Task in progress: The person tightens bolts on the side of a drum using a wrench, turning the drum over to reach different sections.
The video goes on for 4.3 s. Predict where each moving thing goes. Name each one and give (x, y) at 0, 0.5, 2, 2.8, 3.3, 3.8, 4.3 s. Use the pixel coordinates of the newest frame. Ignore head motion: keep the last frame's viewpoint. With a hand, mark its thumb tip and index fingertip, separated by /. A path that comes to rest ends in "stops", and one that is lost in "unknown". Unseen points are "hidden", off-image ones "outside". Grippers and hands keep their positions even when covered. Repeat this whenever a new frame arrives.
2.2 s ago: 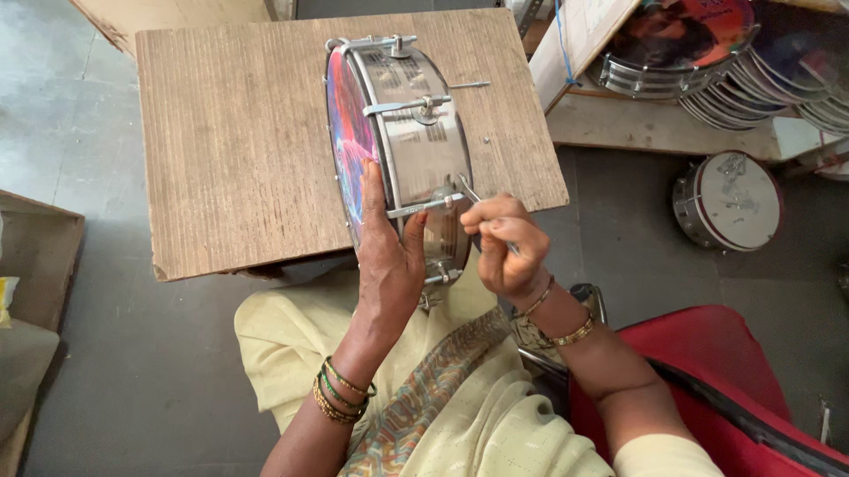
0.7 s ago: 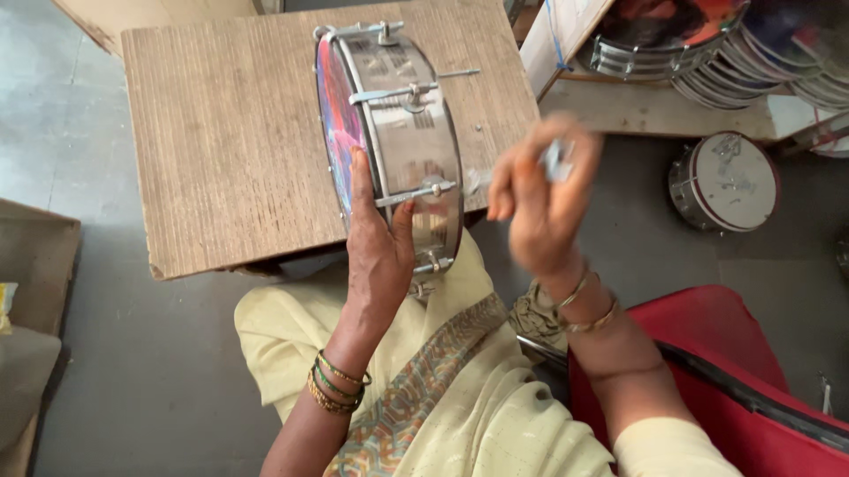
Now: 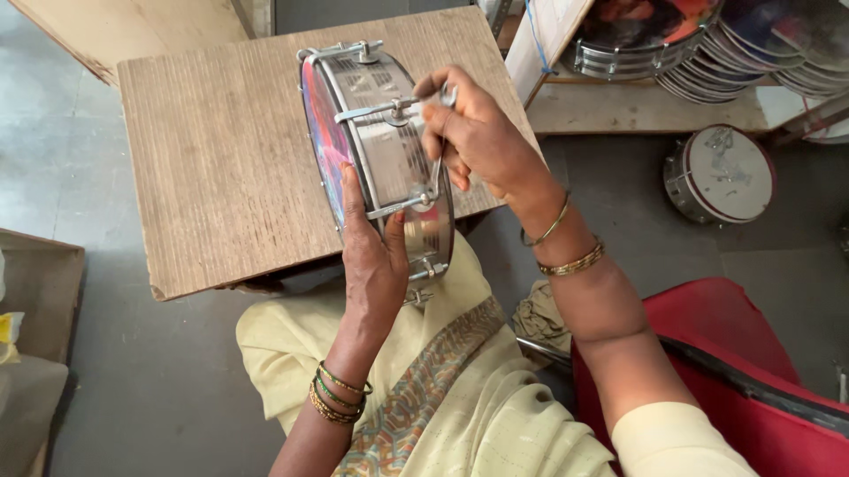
silver open-ended wrench: (439, 146) (463, 223) (446, 122) (432, 140) (478, 200) (449, 136) (479, 177)
left hand: (397, 213)/(346, 169) (396, 208)/(348, 164) (393, 202)/(338, 161) (400, 208)/(353, 165) (403, 208)/(355, 166) (405, 203)/(356, 161) (393, 196)/(338, 154)
right hand: (427, 107)/(420, 97) (462, 223)/(467, 212) (440, 88)/(432, 70) (410, 101)/(401, 94) (475, 196)/(481, 182) (432, 94)/(425, 85) (482, 169)/(486, 148)

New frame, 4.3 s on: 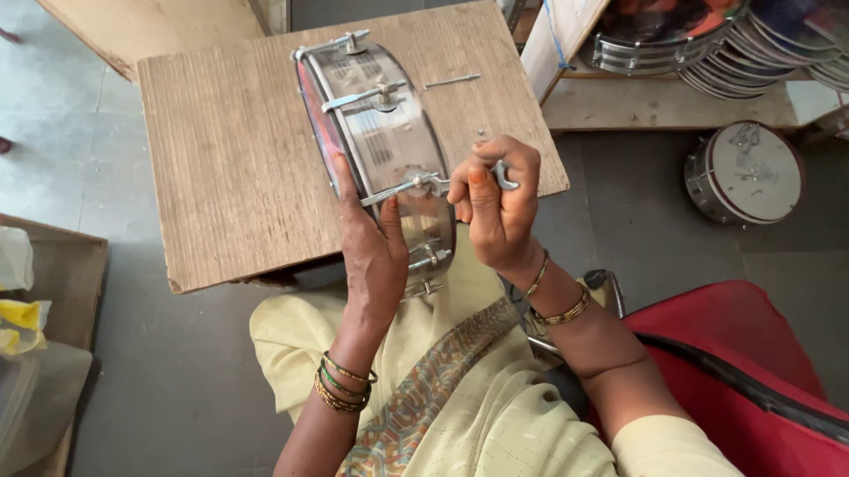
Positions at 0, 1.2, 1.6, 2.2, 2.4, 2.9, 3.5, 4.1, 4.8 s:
steel drum with colorful head: (379, 156) (380, 162) (373, 161) (359, 156) (358, 169) (369, 193) (373, 214) (363, 210) (376, 200)
silver open-ended wrench: (474, 180) (438, 136) (466, 182) (430, 180) (426, 152) (423, 162) (449, 238) (505, 186) (427, 182)
left hand: (390, 199)/(335, 157) (393, 200)/(343, 158) (383, 196)/(330, 155) (375, 194)/(322, 155) (379, 197)/(322, 158) (378, 208)/(327, 170) (356, 183)/(295, 140) (336, 202)/(281, 167) (371, 210)/(315, 168)
right hand: (477, 172)/(481, 152) (427, 103)/(421, 95) (469, 173)/(477, 152) (422, 174)/(427, 158) (416, 132)/(414, 119) (414, 143)/(407, 127) (437, 233)/(437, 216) (516, 183)/(533, 133) (423, 172)/(427, 144)

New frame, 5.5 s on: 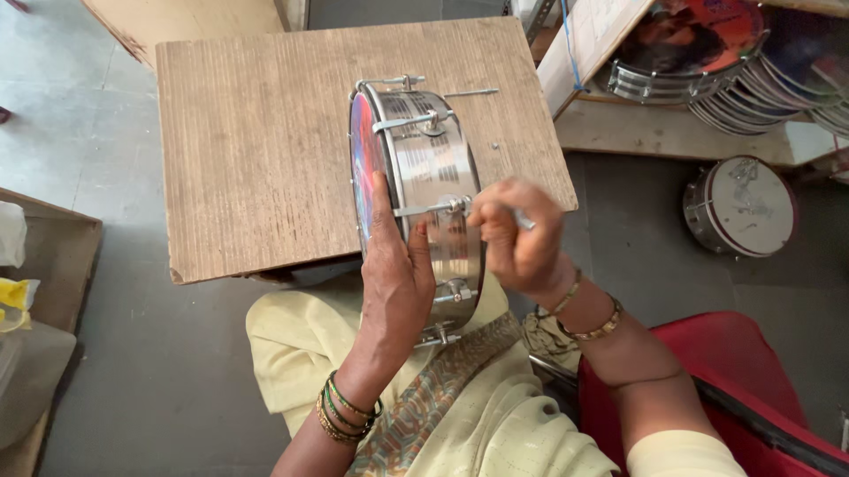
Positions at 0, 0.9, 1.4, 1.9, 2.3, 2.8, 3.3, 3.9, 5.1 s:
silver open-ended wrench: (495, 212) (496, 208) (446, 152) (493, 209) (467, 185) (500, 174) (473, 195) (524, 144) (510, 175)
left hand: (421, 224)/(375, 173) (413, 220)/(366, 169) (418, 227)/(376, 177) (406, 216)/(358, 164) (404, 225)/(354, 175) (408, 224)/(363, 174) (412, 222)/(364, 170) (404, 219)/(356, 169) (404, 222)/(355, 171)
right hand: (488, 211)/(497, 188) (490, 204)/(501, 182) (424, 120)/(411, 109) (485, 206)/(492, 186) (460, 163)/(464, 140) (496, 159)/(505, 123) (469, 180)/(477, 160) (536, 126)/(541, 95) (515, 159)/(527, 138)

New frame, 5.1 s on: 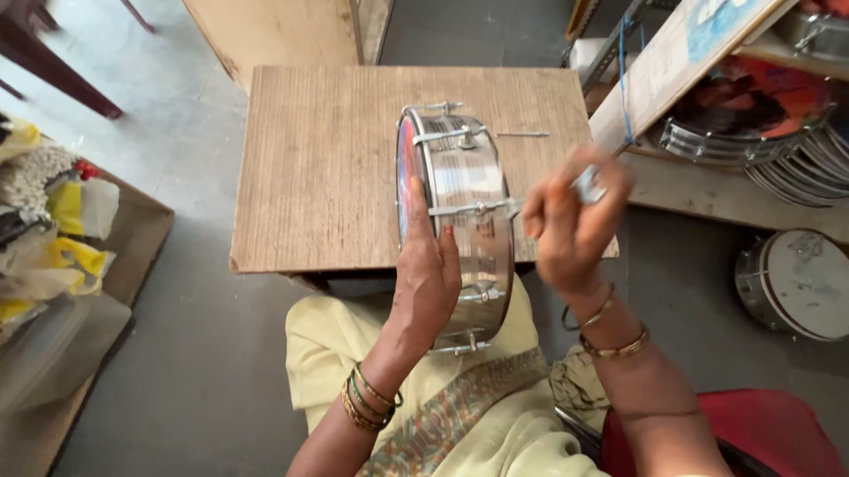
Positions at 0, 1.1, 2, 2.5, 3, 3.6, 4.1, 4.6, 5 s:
steel drum with colorful head: (456, 223) (454, 233) (454, 214) (452, 205) (457, 203) (457, 209) (455, 213) (462, 232) (460, 232)
silver open-ended wrench: (550, 197) (541, 206) (563, 165) (523, 216) (513, 171) (536, 183) (516, 168) stops
left hand: (446, 230)/(411, 178) (458, 229)/(423, 182) (442, 226)/(406, 172) (441, 216)/(406, 160) (451, 223)/(420, 166) (446, 223)/(414, 166) (461, 226)/(432, 171) (464, 234)/(431, 183) (472, 232)/(425, 184)
right hand: (557, 183)/(570, 167) (541, 187)/(556, 170) (576, 146)/(577, 123) (527, 231)/(541, 212) (512, 137)/(512, 108) (540, 169)/(548, 146) (514, 141)/(514, 112) (501, 130)/(495, 106) (506, 123)/(504, 98)

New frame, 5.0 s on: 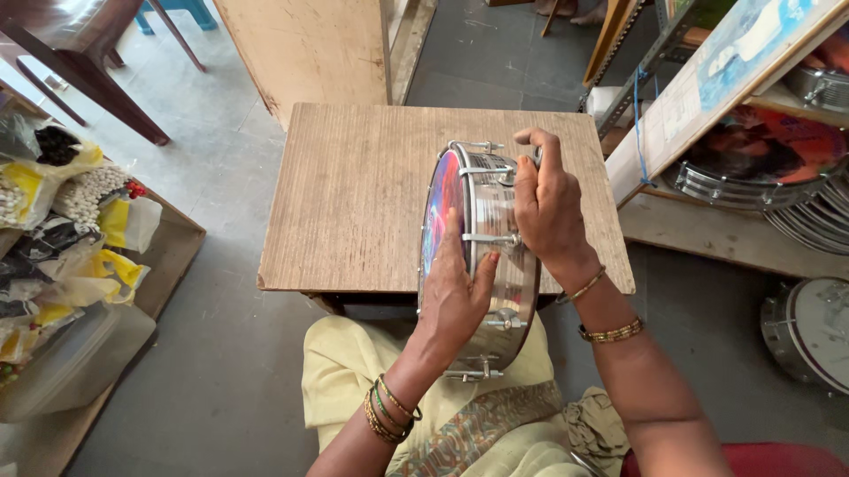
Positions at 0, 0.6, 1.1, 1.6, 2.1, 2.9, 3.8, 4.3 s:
steel drum with colorful head: (480, 254) (480, 245) (478, 250) (475, 231) (479, 222) (476, 261) (449, 259) (431, 273)
silver open-ended wrench: (528, 196) (521, 190) (555, 188) (549, 249) (552, 201) (531, 205) (517, 315) hidden
left hand: (491, 255)/(449, 210) (487, 251)/(454, 208) (480, 249)/(447, 207) (478, 238)/(445, 196) (485, 240)/(453, 193) (475, 229)/(434, 180) (409, 190)/(386, 167) (378, 214)/(355, 196)
right hand: (526, 157)/(524, 135) (511, 154)/(517, 137) (558, 159)/(563, 145) (549, 256)/(565, 246) (554, 181)/(561, 170) (527, 181)/(530, 162) (522, 280)/(514, 285) (478, 301)/(465, 299)

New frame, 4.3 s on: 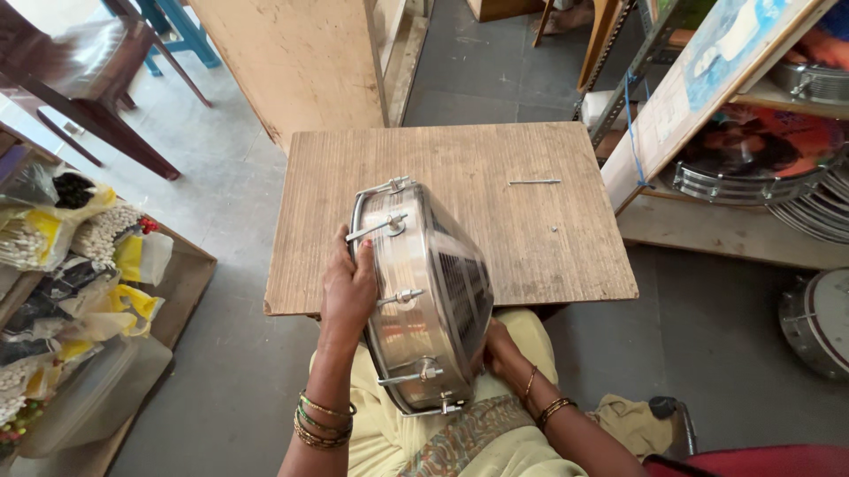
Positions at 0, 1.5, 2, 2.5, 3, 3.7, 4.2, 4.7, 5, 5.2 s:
steel drum with colorful head: (419, 294) (455, 252) (456, 249) (453, 247) (450, 242) (457, 251) (457, 245) (454, 237) (456, 242) (456, 245)
silver open-ended wrench: hidden (558, 247) (550, 232) (484, 190) (468, 190) (503, 235) (518, 230) (486, 230) (471, 181) (493, 163)
left hand: (364, 241)/(343, 224) (429, 254)/(410, 254) (433, 250)/(419, 244) (433, 249)/(419, 243) (430, 246)/(420, 241) (436, 249)/(415, 236) (433, 249)/(414, 221) stops
right hand: (477, 317)/(464, 316) (550, 230)/(549, 226) (586, 215)/(569, 217) (487, 152)/(486, 145) (461, 163)/(464, 155) (505, 247)/(508, 235) (525, 227)/(533, 203) (480, 233)/(488, 215) (465, 142)/(462, 138) (494, 128)/(490, 116)

